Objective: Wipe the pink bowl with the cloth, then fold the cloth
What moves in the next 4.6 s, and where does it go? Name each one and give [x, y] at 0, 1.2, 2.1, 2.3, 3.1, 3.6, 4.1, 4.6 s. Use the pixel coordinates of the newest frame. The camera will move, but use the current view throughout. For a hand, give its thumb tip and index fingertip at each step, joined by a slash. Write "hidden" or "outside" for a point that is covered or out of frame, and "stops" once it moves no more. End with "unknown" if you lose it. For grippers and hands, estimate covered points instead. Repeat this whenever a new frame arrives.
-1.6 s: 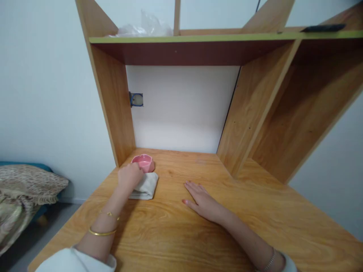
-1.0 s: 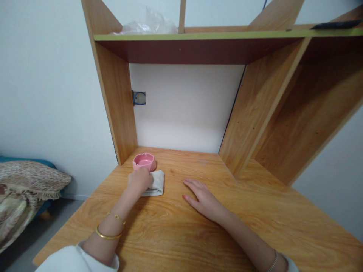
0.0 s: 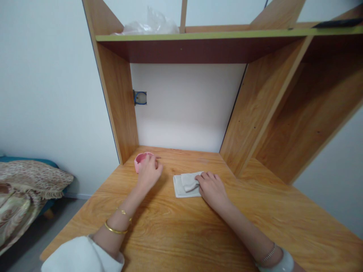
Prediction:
pink faceted bowl: [143, 161] [175, 174] [183, 185] [185, 183] [190, 186] [188, 184] [194, 172] [193, 173]
light grey cloth: [188, 184] [237, 169] [200, 180] [200, 182] [203, 178] [205, 185] [205, 191] [204, 193]
left hand: [159, 164]/[160, 160] [169, 169]/[171, 171] [177, 175]/[177, 170] [182, 177]/[182, 168] [191, 188]/[191, 170] [189, 180]/[184, 165] [198, 191]/[186, 171] [197, 191]/[186, 175]
right hand: [202, 183]/[196, 182] [254, 157]/[250, 159] [194, 179]/[191, 180] [193, 182]/[199, 178] [198, 178]/[202, 159] [198, 183]/[197, 169] [197, 176]/[195, 173] [196, 177]/[205, 165]

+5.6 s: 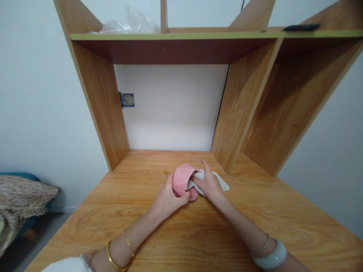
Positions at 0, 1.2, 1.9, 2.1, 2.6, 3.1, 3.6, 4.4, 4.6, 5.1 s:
pink faceted bowl: [184, 181] [182, 173] [183, 182] [181, 187] [185, 172] [184, 176] [181, 183] [182, 175] [182, 179] [180, 189]
light grey cloth: [200, 181] [196, 190] [197, 186] [195, 188] [198, 188] [198, 194] [195, 189] [196, 192] [196, 193] [196, 190]
left hand: [189, 194]/[181, 178] [188, 189]/[176, 171] [185, 194]/[177, 172] [182, 195]/[175, 175] [187, 193]/[172, 166] [188, 193]/[176, 170] [182, 192]/[174, 171] [188, 191]/[170, 163] [185, 194]/[173, 165] [182, 198]/[175, 167]
right hand: [192, 176]/[200, 161] [190, 176]/[190, 167] [194, 178]/[200, 159] [192, 183]/[193, 163] [196, 174]/[198, 161] [189, 178]/[198, 161] [193, 179]/[198, 159] [191, 177]/[196, 161] [191, 179]/[198, 162] [192, 183]/[191, 162]

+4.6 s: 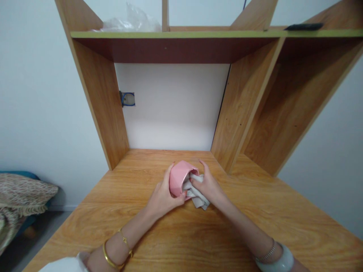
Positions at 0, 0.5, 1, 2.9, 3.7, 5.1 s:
pink faceted bowl: [182, 178] [181, 188] [182, 174] [176, 180] [173, 169] hidden
light grey cloth: [197, 193] [197, 190] [198, 193] hidden [188, 194] [188, 194]
left hand: [185, 194]/[173, 164] [182, 197]/[176, 166] [189, 193]/[171, 165] [177, 181]/[171, 167] [165, 169]/[166, 170] [165, 176]/[166, 172]
right hand: [191, 179]/[199, 161] [192, 182]/[192, 162] [192, 179]/[192, 167] unknown

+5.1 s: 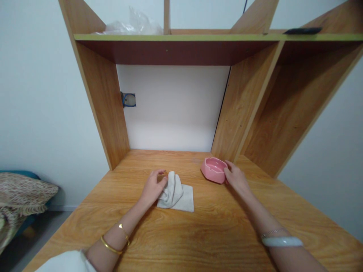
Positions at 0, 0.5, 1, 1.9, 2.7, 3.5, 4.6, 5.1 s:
light grey cloth: [176, 194] [177, 194] [180, 196] [176, 189] [199, 190] [189, 193] [190, 190] [217, 196]
left hand: [165, 177]/[166, 173] [171, 179]/[169, 176] [176, 185]/[176, 182] [142, 169]/[140, 161] [163, 180]/[167, 179] [175, 186]/[174, 184] [175, 191]/[173, 190] [173, 186]/[173, 190]

